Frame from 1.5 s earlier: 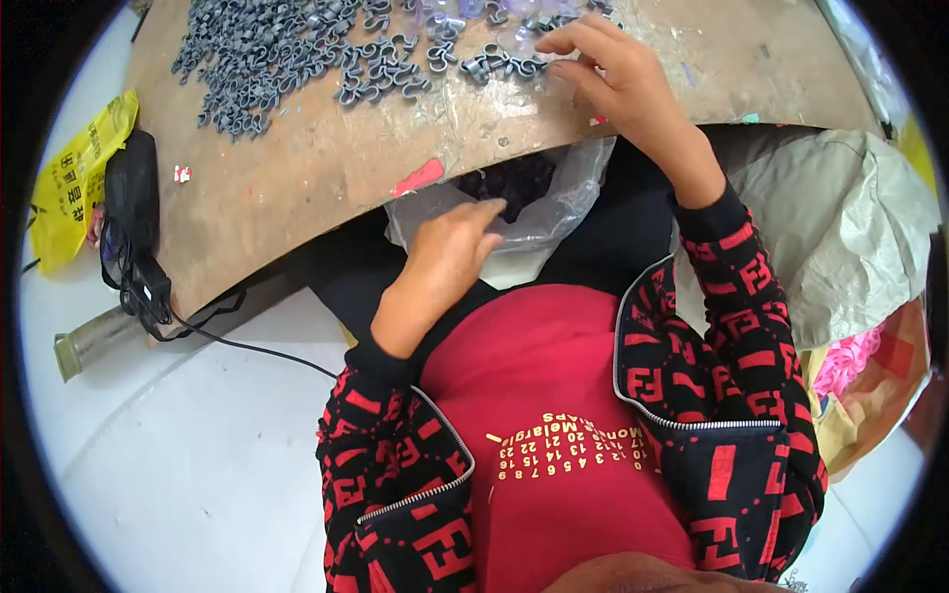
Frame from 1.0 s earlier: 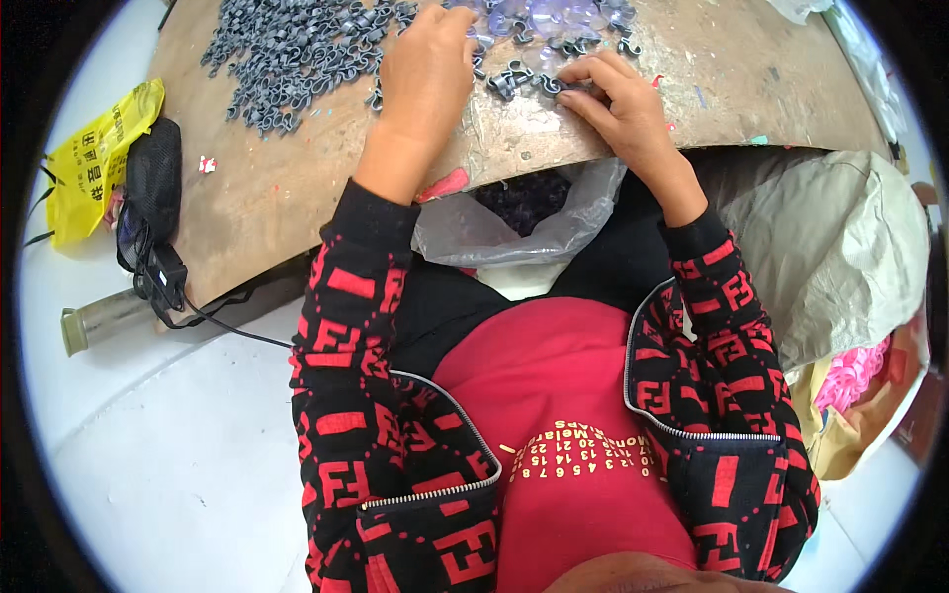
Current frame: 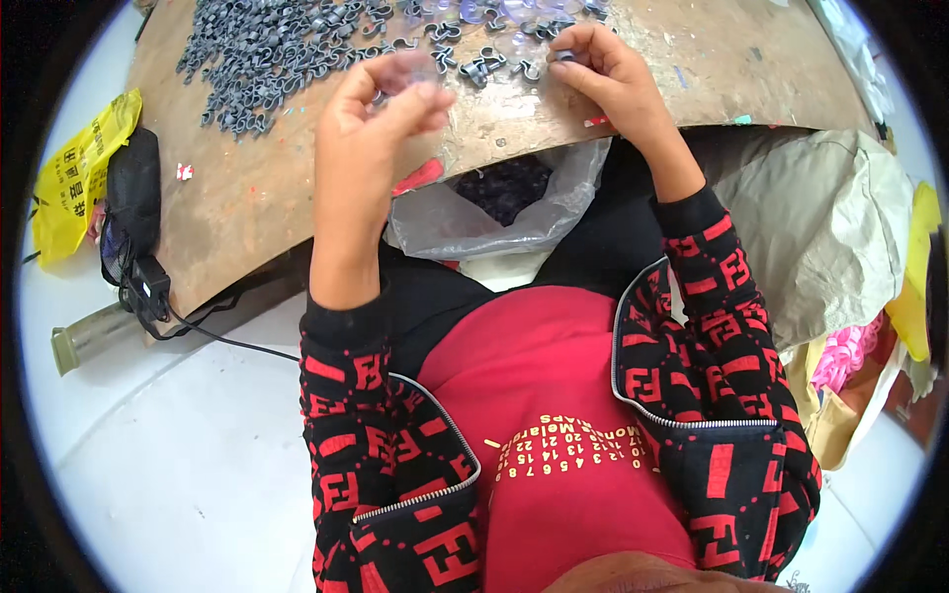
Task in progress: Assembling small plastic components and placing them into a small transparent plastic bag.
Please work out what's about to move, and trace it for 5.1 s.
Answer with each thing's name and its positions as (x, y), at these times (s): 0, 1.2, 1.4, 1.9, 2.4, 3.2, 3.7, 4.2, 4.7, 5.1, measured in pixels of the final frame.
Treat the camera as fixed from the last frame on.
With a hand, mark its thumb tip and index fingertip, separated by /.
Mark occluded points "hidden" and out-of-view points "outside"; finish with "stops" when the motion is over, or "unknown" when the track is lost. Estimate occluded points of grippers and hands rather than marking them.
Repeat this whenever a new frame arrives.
gray plastic clip: (564, 56) (538, 143) (534, 151) (541, 170) (539, 182) (563, 156) (536, 180) (550, 155) (531, 172) (520, 190)
translucent purple suction cup: (414, 74) (519, 166) (512, 170) (517, 180) (514, 192) (506, 185) (518, 191) (495, 196) (511, 188) (504, 196)
left hand: (427, 83)/(417, 61) (522, 172)/(518, 146) (514, 174)/(507, 151) (506, 180)/(510, 160) (519, 192)/(523, 183) (499, 181)/(517, 179) (510, 191)/(520, 187) (489, 192)/(504, 185) (510, 195)/(511, 184) (502, 195)/(507, 204)
right hand: (556, 71)/(549, 50) (562, 142)/(547, 129) (554, 157)/(542, 140) (550, 187)/(538, 142) (553, 193)/(537, 158) (578, 169)/(565, 129) (556, 190)/(541, 163) (561, 176)/(552, 146) (543, 187)/(537, 161) (536, 187)/(525, 177)

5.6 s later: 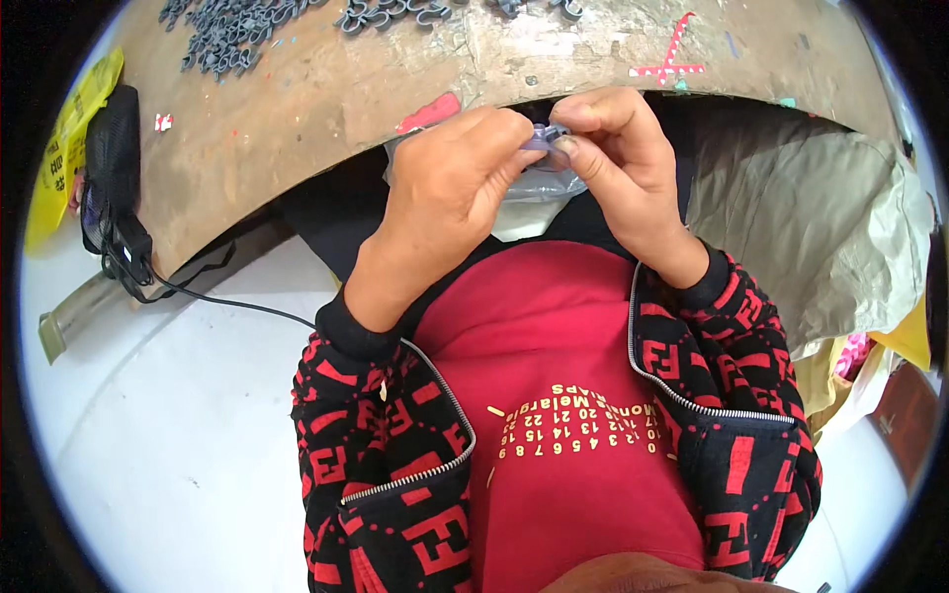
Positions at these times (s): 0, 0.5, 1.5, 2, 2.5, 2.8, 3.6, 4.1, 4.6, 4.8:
gray plastic clip: (552, 135) (545, 158) (537, 146) hidden hidden hidden hidden hidden hidden hidden
translucent purple suction cup: (535, 144) (535, 168) (520, 168) hidden hidden hidden hidden hidden hidden hidden
gray plastic clip: (566, 7) (566, 7) (566, 7) (575, 22) (584, 19) (604, 12) (564, 135) (570, 152) (584, 120) (589, 119)
translucent purple suction cup: hidden hidden hidden hidden outside outside (538, 119) (542, 147) (549, 140) (549, 141)
left hand: (536, 147)/(525, 145) (525, 156)/(527, 176) (522, 184)/(524, 177) (546, 103)/(543, 72) outside outside (555, 138)/(533, 124) (549, 148)/(539, 133) (545, 136)/(558, 140) (554, 137)/(567, 137)
right hand: (564, 147)/(566, 123) (565, 178)/(553, 144) (557, 165)/(542, 120) (578, 35)/(570, 10) (597, 27)/(586, 1) (618, 19)/(602, 9) (573, 155)/(563, 116) (585, 145)/(566, 121) (601, 122)/(577, 97) (602, 125)/(584, 94)

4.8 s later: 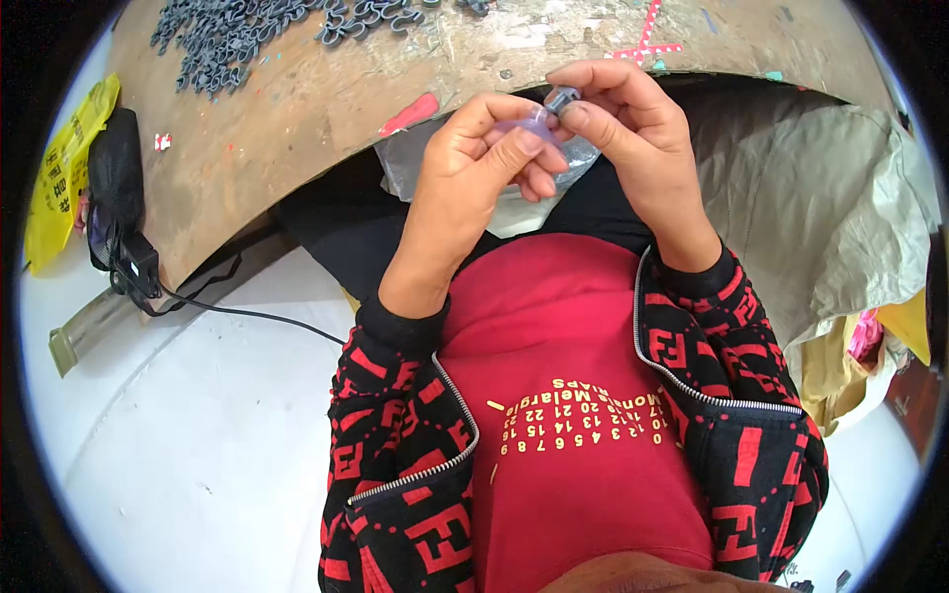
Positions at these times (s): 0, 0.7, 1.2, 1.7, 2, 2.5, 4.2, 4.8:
gray plastic clip: (560, 101) (553, 114) (552, 115) (549, 126) (550, 129) (553, 135) (539, 154) hidden
translucent purple suction cup: (526, 129) (522, 135) (520, 131) (532, 146) (531, 156) (535, 146) (526, 176) hidden
left hand: (529, 124)/(545, 123) (523, 132)/(532, 129) (522, 136)/(533, 132) (526, 154)/(517, 141) (534, 147)/(535, 173) (537, 150)/(523, 151) (516, 189)/(508, 190) (494, 94)/(491, 67)
right hand: (576, 107)/(555, 78) (578, 121)/(561, 85) (571, 129)/(555, 95) (567, 133)/(554, 104) (582, 154)/(564, 138) (567, 145)/(559, 114) (558, 182)/(535, 143) outside

